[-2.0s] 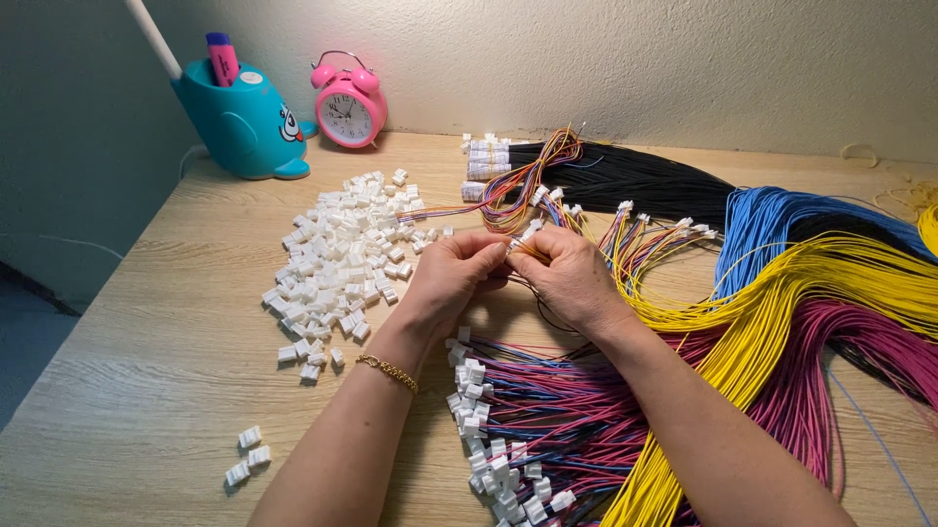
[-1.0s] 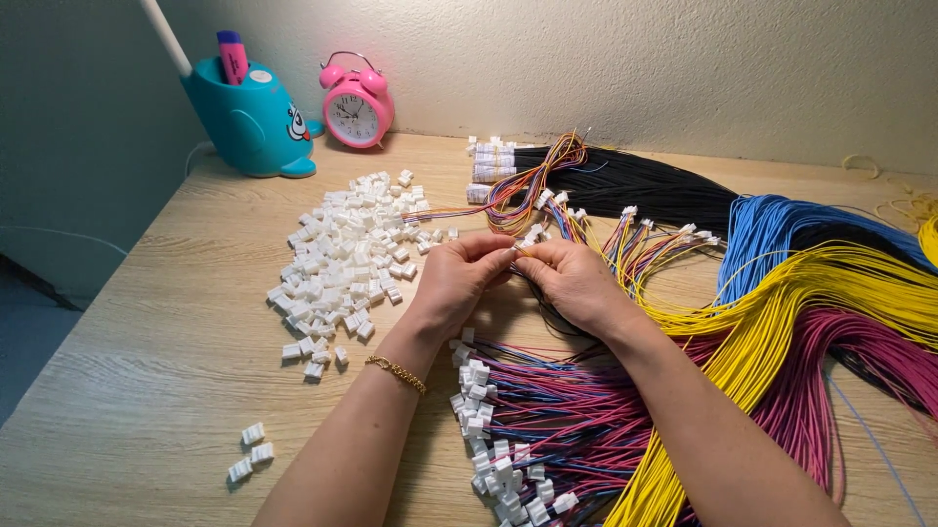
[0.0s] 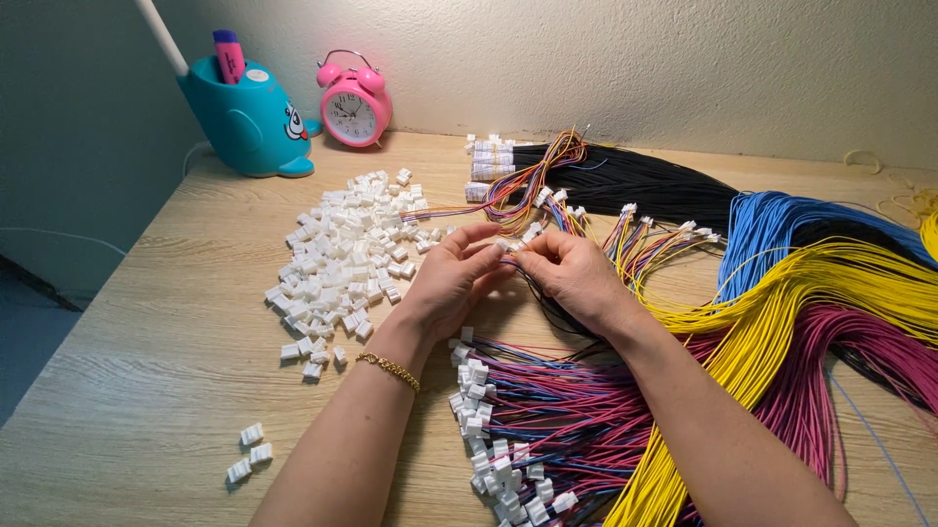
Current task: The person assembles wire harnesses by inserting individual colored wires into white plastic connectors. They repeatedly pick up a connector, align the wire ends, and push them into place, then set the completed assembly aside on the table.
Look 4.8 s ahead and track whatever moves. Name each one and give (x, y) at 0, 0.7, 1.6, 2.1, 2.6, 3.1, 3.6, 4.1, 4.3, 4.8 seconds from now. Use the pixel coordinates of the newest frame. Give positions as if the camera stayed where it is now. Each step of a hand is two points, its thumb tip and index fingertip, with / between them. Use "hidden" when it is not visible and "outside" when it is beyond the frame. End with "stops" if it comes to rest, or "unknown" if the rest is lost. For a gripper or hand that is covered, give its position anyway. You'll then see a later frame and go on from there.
white connectors with colored wires: (510, 246) (513, 247) (518, 238) (508, 243) (524, 230) stops
white connector with colored wires: hidden hidden hidden (466, 334) (466, 343) (495, 254) (500, 255) stops
white connector with colored wires: hidden hidden hidden hidden (458, 353) (468, 294) (465, 301) stops
left hand: (500, 248)/(497, 227) (495, 233)/(497, 229) (507, 233)/(503, 228) (488, 251)/(494, 233) (478, 337)/(473, 331) (496, 251)/(503, 240) stops
right hand: (519, 258)/(518, 257) (521, 259)/(520, 257) (516, 245)/(516, 249) (521, 257)/(509, 258) (537, 247)/(523, 242) (532, 249)/(527, 247) (521, 261)/(522, 259) stops

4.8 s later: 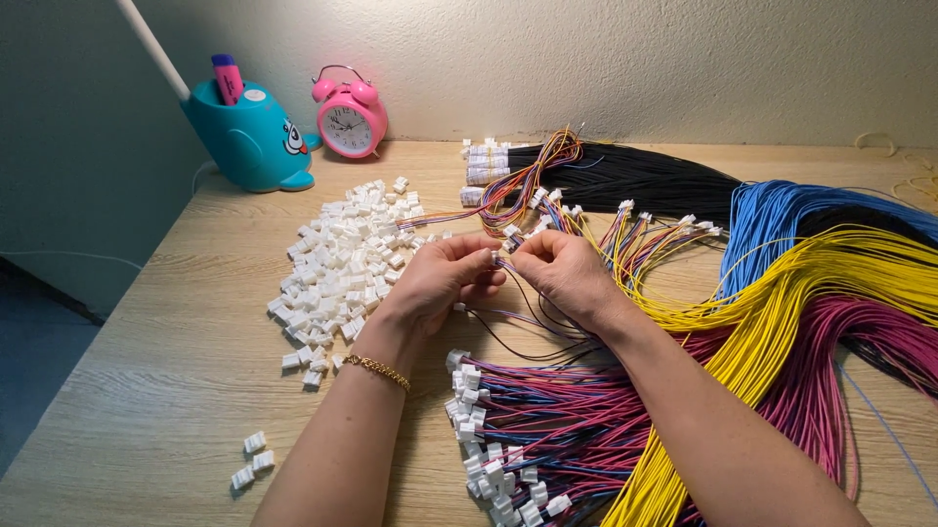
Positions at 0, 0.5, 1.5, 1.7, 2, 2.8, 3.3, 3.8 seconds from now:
white connector with colored wires: (459, 307) (459, 306) (475, 297) (475, 292) (460, 287) (468, 272) (489, 272) (482, 281)
small bunch of yellow wires: hidden hidden outside outside (624, 518) (538, 273) (518, 263) (513, 328)
left hand: (491, 251)/(499, 244) (499, 255)/(504, 246) (475, 301)/(486, 289) (473, 296)/(487, 289) (473, 292)/(481, 275) (468, 276)/(474, 257) (489, 279)/(490, 256) (482, 280)/(487, 259)
right hand: (513, 266)/(515, 263) (511, 267)/(511, 266) (526, 264)/(516, 256) (538, 307)/(523, 304) outside (540, 291)/(529, 304) (507, 280)/(508, 293) (503, 368)/(501, 364)

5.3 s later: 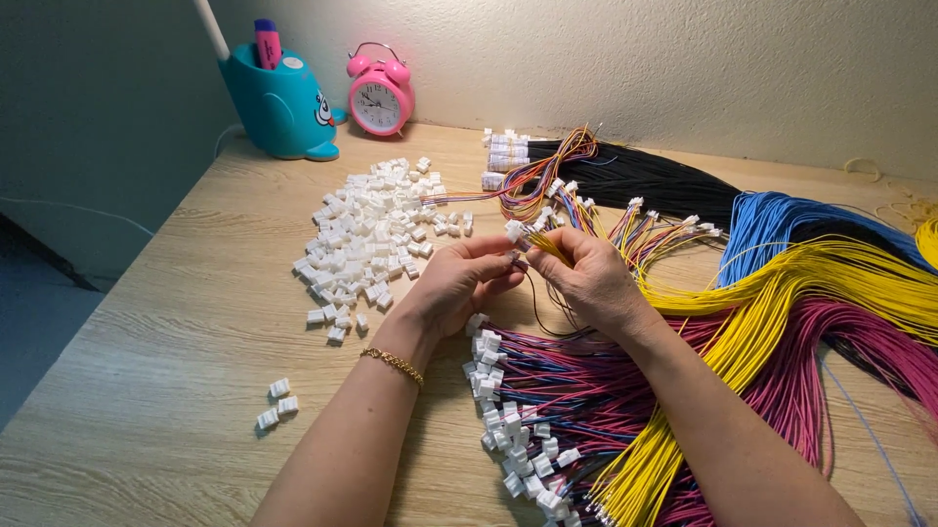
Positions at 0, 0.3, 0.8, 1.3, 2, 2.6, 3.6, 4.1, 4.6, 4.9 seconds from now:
white connector with colored wires: (516, 256) (512, 259) (509, 254) (505, 256) (513, 255) (511, 251) (520, 241) (536, 238) stops
small bunch of yellow wires: (545, 244) (544, 241) (563, 229) (543, 248) (542, 256) (547, 237) (543, 245) (562, 233) stops
bunch of connectors with pink, blue and black wires: hidden hidden hidden hidden hidden hidden (477, 326) (477, 326) (488, 330) (490, 309)
left hand: (514, 260)/(518, 238) (513, 263)/(504, 232) (511, 261)/(521, 231) (505, 264)/(515, 236) (512, 264)/(517, 239) (514, 259)/(518, 237) (520, 248)/(520, 250) (502, 267)/(514, 255) (484, 321)/(506, 327) (491, 304)/(514, 293)
right hand: (530, 254)/(530, 253) (532, 251)/(533, 253) (556, 239)/(554, 247) (534, 264)/(534, 261) (530, 266)/(532, 261) (537, 248)/(538, 248) (532, 257)/(532, 256) (550, 242)/(554, 259) stops

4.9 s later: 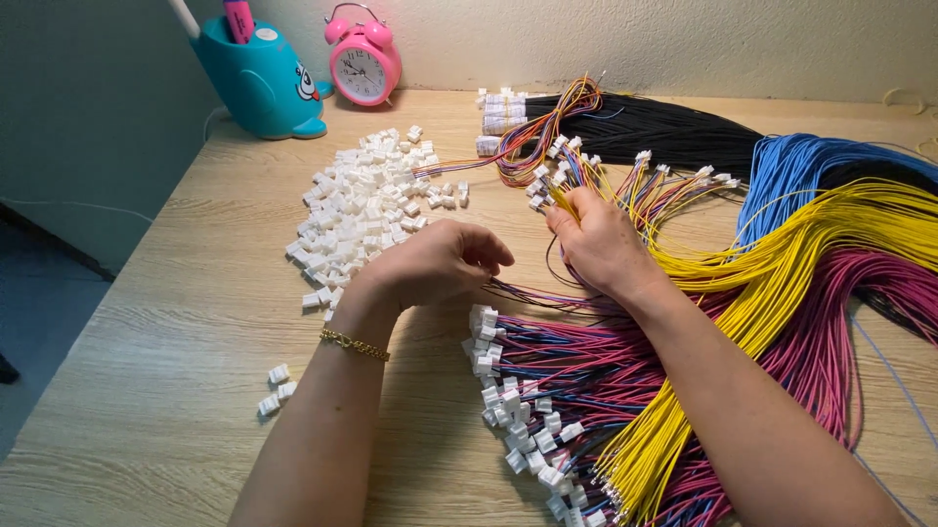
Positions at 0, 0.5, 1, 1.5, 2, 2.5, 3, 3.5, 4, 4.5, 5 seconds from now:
small bunch of yellow wires: (561, 199) (547, 208) (540, 221) (541, 225) (543, 224) (544, 223) (541, 224) (528, 219) (530, 223) (537, 220) (538, 218)
bunch of connectors with pink, blue and black wires: (488, 283) (501, 246) (509, 238) (506, 236) (509, 237) (511, 238) (517, 238) (509, 233) stops
left hand: (487, 278)/(512, 265) (500, 229)/(509, 218) (505, 229)/(506, 218) (507, 234)/(511, 214) (509, 232)/(511, 214) (509, 230)/(513, 216) (517, 235)/(518, 219) (513, 224)/(508, 210) (524, 223)/(518, 216) (504, 223)/(509, 211) (508, 221)/(508, 208)
right hand: (552, 209)/(552, 222) (543, 218)/(537, 230) (534, 232)/(527, 232) (529, 236)/(531, 241) (527, 234)/(537, 239) (530, 234)/(535, 239) (528, 229)/(530, 238) (514, 233)/(511, 244) (514, 238)/(515, 246) stops

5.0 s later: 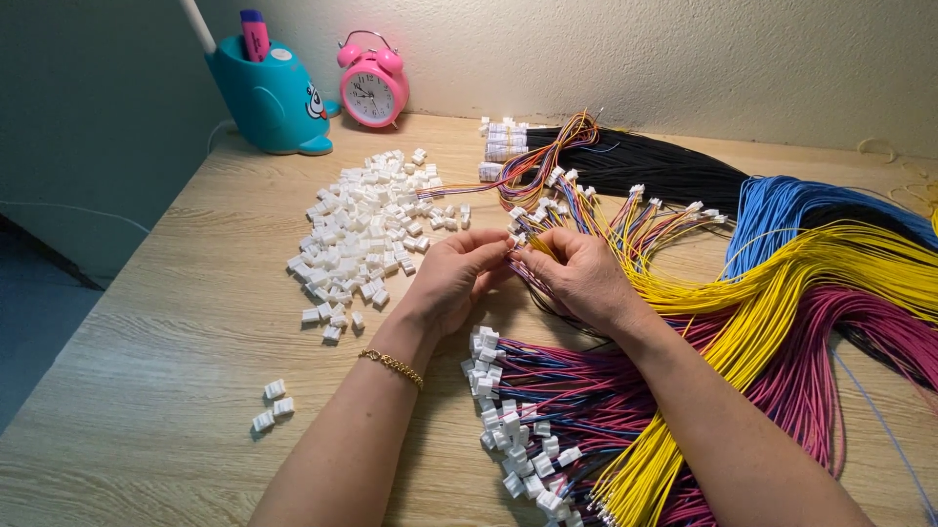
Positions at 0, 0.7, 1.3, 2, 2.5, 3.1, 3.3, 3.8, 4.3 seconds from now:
small bunch of yellow wires: (541, 244) (544, 250) (544, 250) (541, 254) (538, 245) (535, 245) (544, 225) (530, 245) (530, 247)
right hand: (523, 264)/(522, 267) (526, 255)/(529, 256) (530, 260)/(529, 259) (528, 262)/(531, 262) (529, 252)/(526, 252) (533, 256)/(528, 256) (536, 237)/(536, 239) (523, 262)/(517, 268) (521, 263)/(517, 263)

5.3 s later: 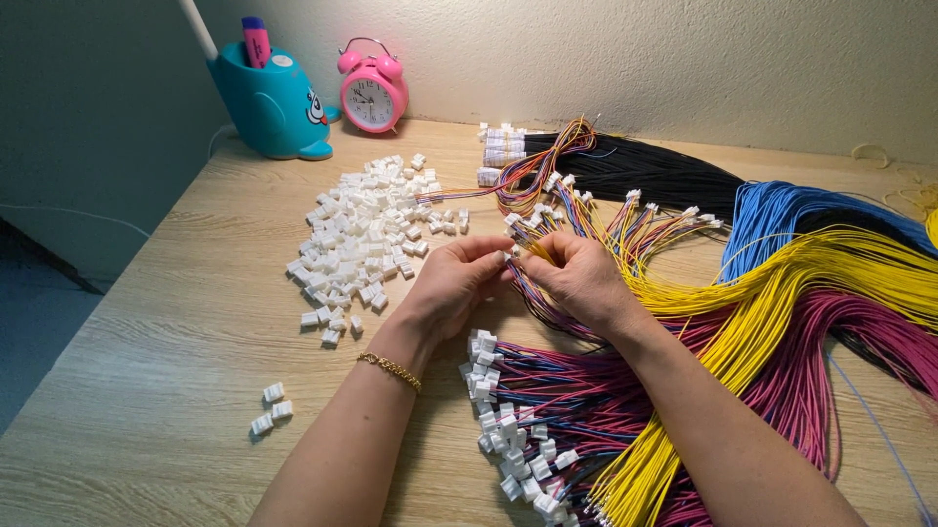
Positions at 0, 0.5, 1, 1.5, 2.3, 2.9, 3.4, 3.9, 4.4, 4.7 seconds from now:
left hand: (503, 258)/(510, 243) (506, 255)/(515, 239) (507, 245)/(510, 236) (510, 248)/(515, 242) (512, 246)/(513, 247) (517, 248)/(517, 250) (520, 248)/(520, 249) (523, 249)/(521, 252) (514, 239)/(513, 231) (524, 240)/(521, 240)

